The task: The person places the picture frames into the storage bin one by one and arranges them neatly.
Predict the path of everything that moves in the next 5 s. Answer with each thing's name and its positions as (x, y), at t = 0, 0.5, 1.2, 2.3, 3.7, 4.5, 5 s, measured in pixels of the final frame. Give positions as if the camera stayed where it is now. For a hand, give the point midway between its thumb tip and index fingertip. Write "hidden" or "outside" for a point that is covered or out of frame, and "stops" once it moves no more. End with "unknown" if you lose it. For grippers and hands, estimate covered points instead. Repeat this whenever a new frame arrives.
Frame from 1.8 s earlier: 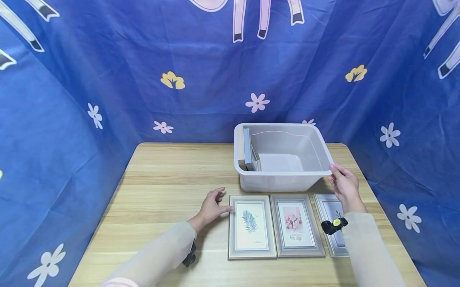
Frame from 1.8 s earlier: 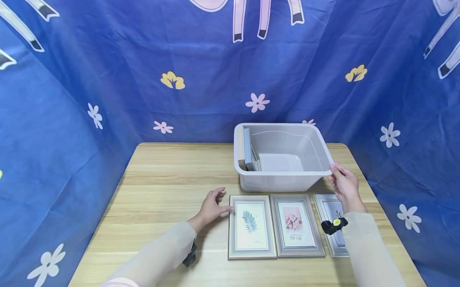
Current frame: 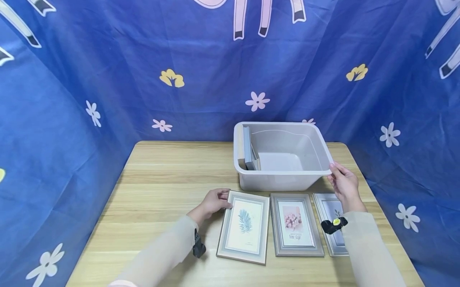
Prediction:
champagne picture frame with green leaf print: (244, 225) (240, 222) (240, 218) (264, 185) (277, 120) (276, 136) (273, 143)
left hand: (219, 200) (215, 195) (214, 189) (226, 152) (236, 115) (248, 136) (251, 149)

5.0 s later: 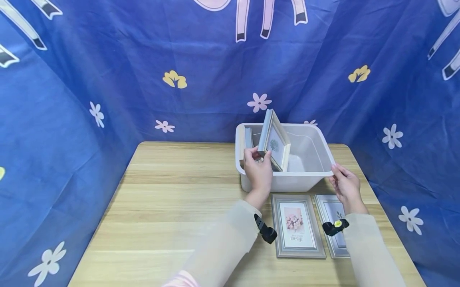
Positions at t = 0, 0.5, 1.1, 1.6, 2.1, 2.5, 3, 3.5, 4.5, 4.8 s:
champagne picture frame with green leaf print: (275, 143) (271, 147) (267, 149) (265, 150) (261, 149) stops
left hand: (252, 149) (255, 157) (255, 159) (254, 160) (251, 161) (250, 161) (248, 161) (247, 161) (245, 157) (245, 153)

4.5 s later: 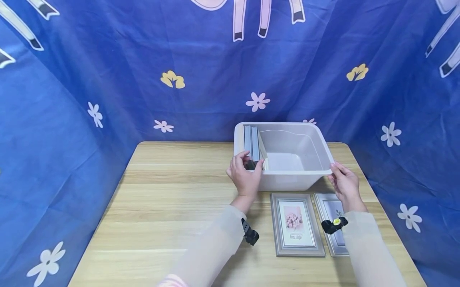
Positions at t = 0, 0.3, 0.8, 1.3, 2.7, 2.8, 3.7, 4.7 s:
left hand: (244, 155) (243, 152) (231, 152) (223, 158) stops
right hand: (321, 163) (321, 163) (321, 163) (321, 163) (320, 163) (320, 163) (335, 151) (328, 179)

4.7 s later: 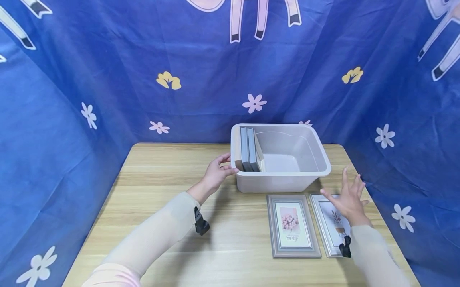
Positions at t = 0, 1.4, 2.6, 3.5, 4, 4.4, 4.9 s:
white picture frame with plant print: (339, 224) (339, 224) (341, 222) (346, 215) (355, 192) (365, 171) (368, 143)
right hand: (324, 181) (311, 199) (313, 197) (323, 195) (337, 181) (347, 160) (346, 135)

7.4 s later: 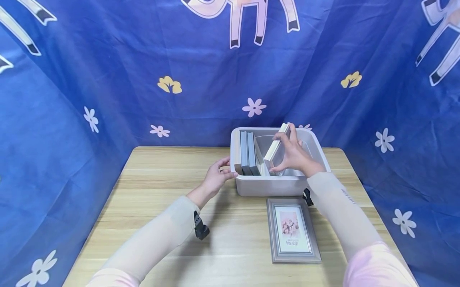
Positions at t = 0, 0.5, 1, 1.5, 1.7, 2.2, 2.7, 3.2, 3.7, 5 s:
white picture frame with plant print: (279, 150) (271, 152) (268, 153) (265, 154) (263, 154) stops
right hand: (261, 155) (254, 159) (252, 160) (250, 162) (249, 163) (249, 164) (249, 161) (256, 151) (269, 149) (284, 190)

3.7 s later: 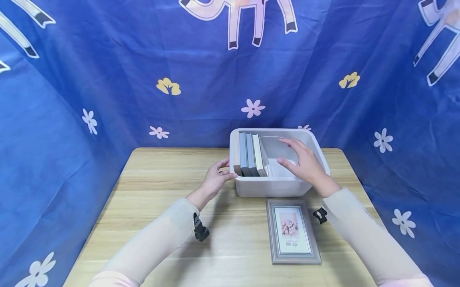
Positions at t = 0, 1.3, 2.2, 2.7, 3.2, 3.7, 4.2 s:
right hand: (268, 149) (283, 191) (272, 201) (270, 201) (270, 202) stops

